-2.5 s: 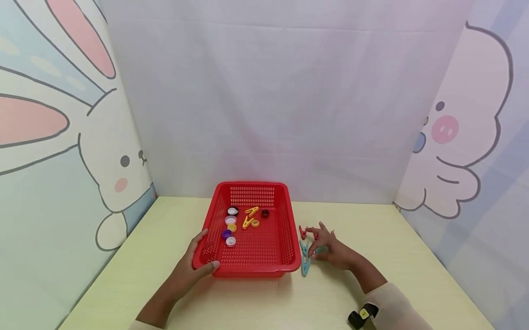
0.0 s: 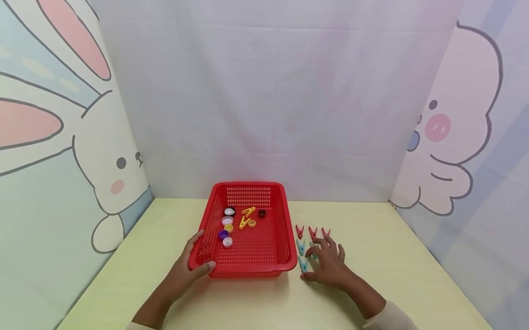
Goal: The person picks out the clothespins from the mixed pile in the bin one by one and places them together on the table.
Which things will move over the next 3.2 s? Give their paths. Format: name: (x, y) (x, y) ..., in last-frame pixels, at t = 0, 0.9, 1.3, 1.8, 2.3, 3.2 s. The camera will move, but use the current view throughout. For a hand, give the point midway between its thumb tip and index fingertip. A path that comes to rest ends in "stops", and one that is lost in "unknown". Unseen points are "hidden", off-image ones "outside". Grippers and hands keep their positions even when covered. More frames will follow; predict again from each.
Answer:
right hand: (305, 274) (306, 259) (300, 230) (280, 185) (262, 166) unknown

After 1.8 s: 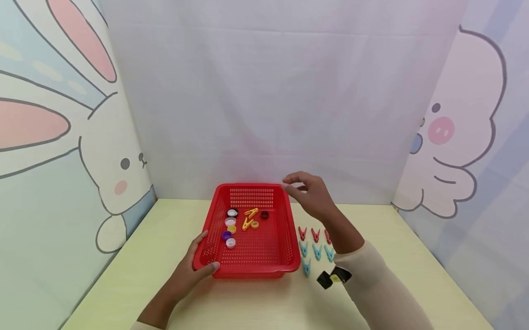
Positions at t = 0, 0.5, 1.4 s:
right hand: (284, 186) (266, 168) unknown

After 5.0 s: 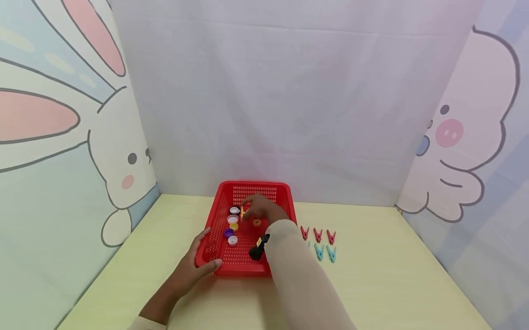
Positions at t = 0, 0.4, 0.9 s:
right hand: (239, 215) (232, 206) unknown

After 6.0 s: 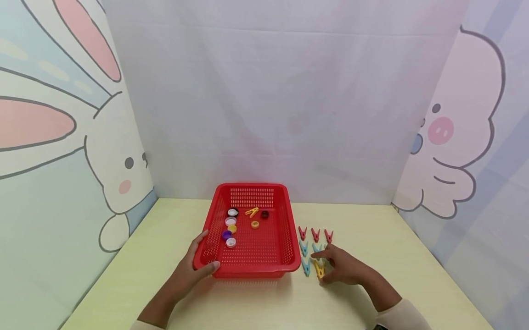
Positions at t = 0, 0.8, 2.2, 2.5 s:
right hand: (316, 275) (311, 251) (269, 170) unknown

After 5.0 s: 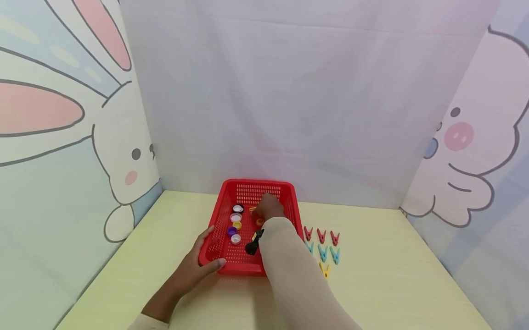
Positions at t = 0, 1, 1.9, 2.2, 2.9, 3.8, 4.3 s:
yellow clothespin: (254, 209) (250, 203) (257, 206) (263, 211) (297, 227) (329, 255) (337, 262)
right hand: (253, 213) (249, 206) (258, 210) (264, 215) (299, 232) (331, 266) (339, 272)

